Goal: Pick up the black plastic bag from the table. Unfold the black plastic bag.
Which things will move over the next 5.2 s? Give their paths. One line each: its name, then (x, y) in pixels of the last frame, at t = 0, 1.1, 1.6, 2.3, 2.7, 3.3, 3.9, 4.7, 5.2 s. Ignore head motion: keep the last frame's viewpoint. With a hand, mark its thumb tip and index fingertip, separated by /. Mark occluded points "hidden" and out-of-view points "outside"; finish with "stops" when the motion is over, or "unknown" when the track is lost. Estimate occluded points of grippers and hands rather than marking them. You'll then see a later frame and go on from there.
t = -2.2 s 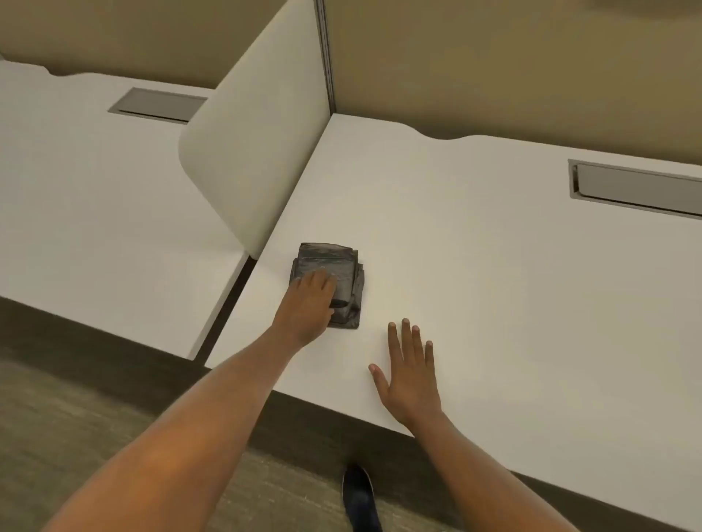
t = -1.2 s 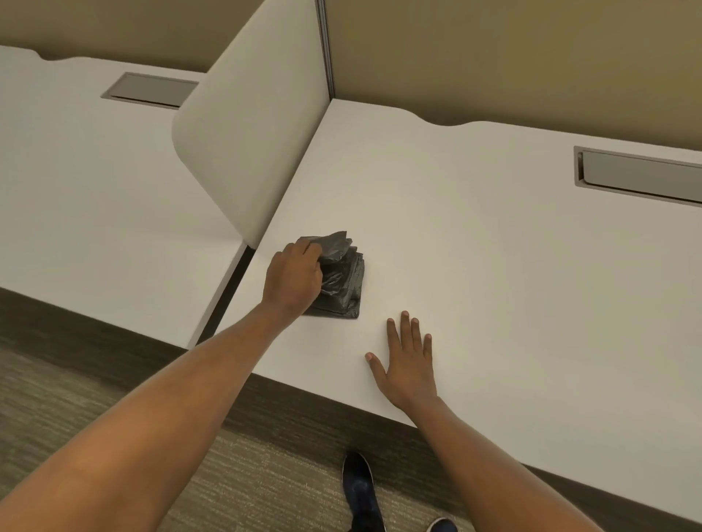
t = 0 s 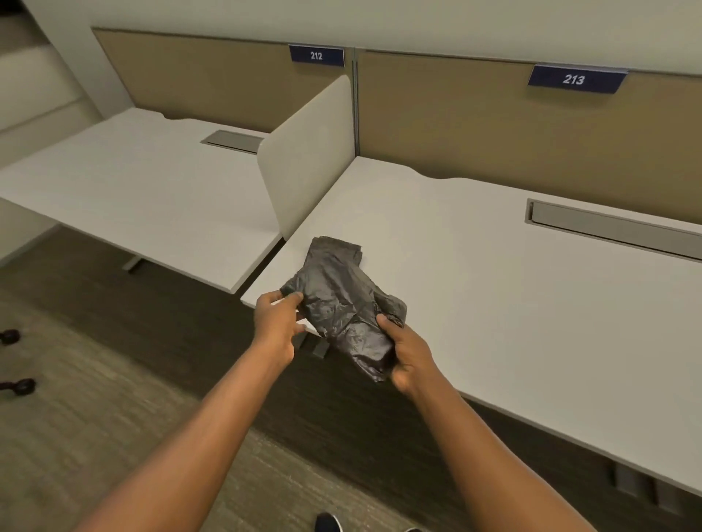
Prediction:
black plastic bag: (344, 310) outside outside outside outside outside outside outside outside
left hand: (301, 295)/(292, 292) outside outside outside outside outside outside outside outside
right hand: (370, 322)/(371, 319) outside outside unknown

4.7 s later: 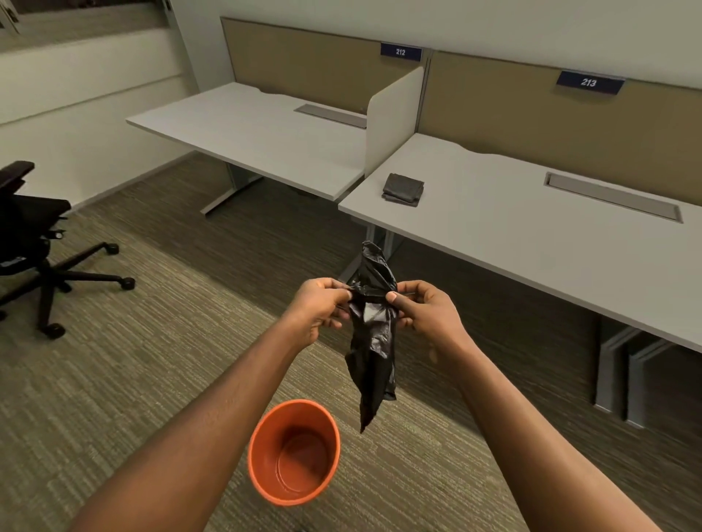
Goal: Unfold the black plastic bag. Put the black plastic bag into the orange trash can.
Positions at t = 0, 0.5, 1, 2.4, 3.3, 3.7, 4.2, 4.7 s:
black plastic bag: (373, 335) (366, 330) (354, 334) (342, 348) (368, 215) (345, 344) (329, 358) (300, 388)
left hand: (348, 297)/(351, 295) (366, 313)/(359, 295) (295, 276)/(300, 274) (278, 291)/(286, 293) (292, 195)/(286, 176) (279, 310)/(287, 307) (233, 366)/(233, 364) (240, 406)/(239, 403)
right hand: (389, 296)/(392, 290) (385, 291)/(393, 299) (430, 270)/(436, 274) (399, 256)/(401, 261) (430, 232)/(440, 200) (422, 304)/(408, 304) (410, 312)/(399, 317) (356, 356)/(348, 364)

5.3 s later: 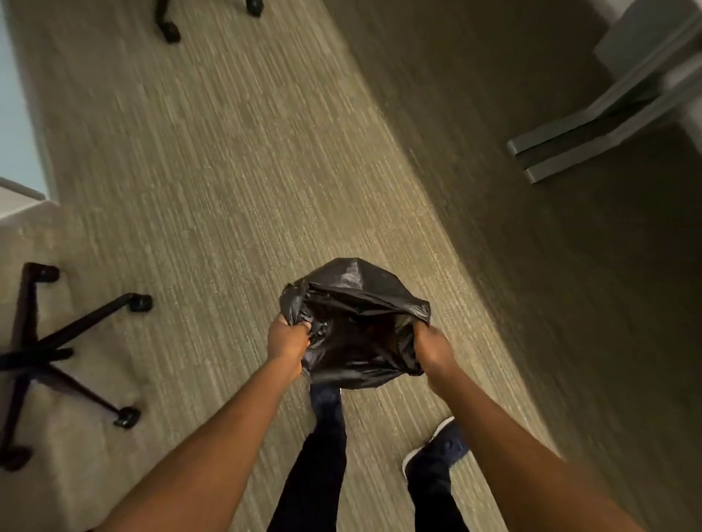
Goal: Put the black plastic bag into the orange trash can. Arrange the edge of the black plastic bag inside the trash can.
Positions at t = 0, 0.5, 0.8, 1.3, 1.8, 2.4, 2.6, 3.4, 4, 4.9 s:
black plastic bag: (354, 324) (349, 322) (350, 320) (350, 297) (347, 298) (349, 305) (349, 306) (349, 316) stops
left hand: (308, 326)/(306, 315) (336, 342)/(339, 325) (341, 329)/(344, 320) (283, 301)/(288, 296) (291, 283)/(284, 293) (288, 340)/(293, 343) (295, 353)/(298, 353) (302, 344)/(307, 352) (328, 381)/(325, 378) (308, 342)/(312, 338)
right hand: (415, 319)/(401, 338) (371, 316)/(380, 325) (371, 318)/(376, 326) (416, 273)/(406, 270) (393, 261)/(402, 272) (413, 314)/(412, 320) (415, 323)/(412, 326) (404, 325)/(400, 331) (403, 354)/(403, 352) (399, 307)/(394, 313)

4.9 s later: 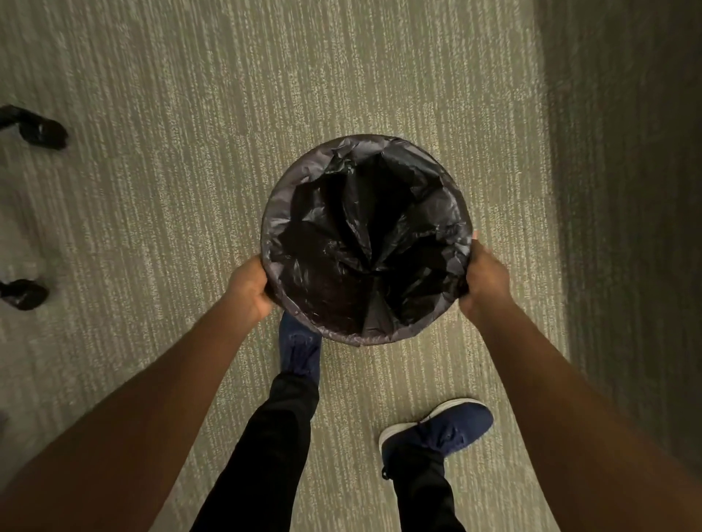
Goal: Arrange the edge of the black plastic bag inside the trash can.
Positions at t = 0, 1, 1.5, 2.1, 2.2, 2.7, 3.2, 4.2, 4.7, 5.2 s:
black plastic bag: (366, 239) (383, 225) (509, 140) hidden hidden hidden outside outside outside outside
orange trash can: (366, 239) (384, 225) (546, 128) hidden hidden hidden hidden outside outside outside
left hand: (286, 258)/(294, 253) (289, 255)/(301, 254) (393, 264)/(393, 236) unknown
right hand: (459, 239)/(446, 247) (449, 239)/(445, 247) (530, 265)/(511, 260) outside outside unknown

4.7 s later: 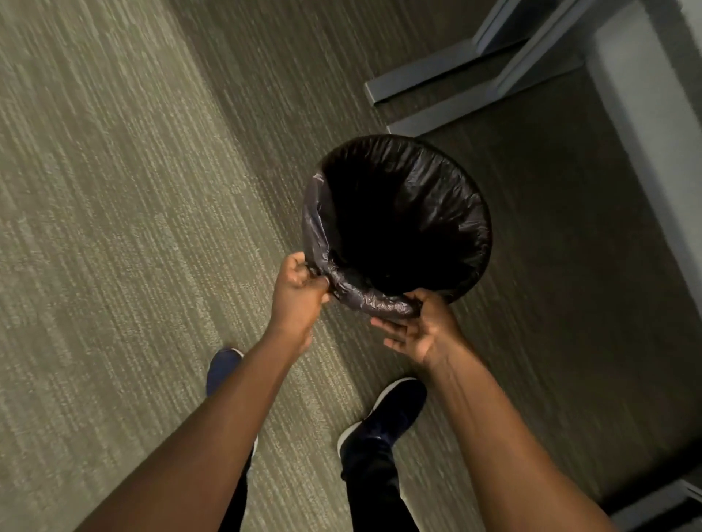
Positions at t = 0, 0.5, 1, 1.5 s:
black plastic bag: (397, 225) (454, 220) (498, 193) (514, 177)
orange trash can: (397, 225) (453, 221) (494, 196) (510, 181)
left hand: (325, 282)/(319, 259) (378, 242)/(396, 246) (454, 241)/(453, 241) (475, 231)/(470, 228)
right hand: (400, 297)/(384, 299) (438, 284)/(418, 281) (458, 245)/(439, 238) (474, 222)/(457, 213)

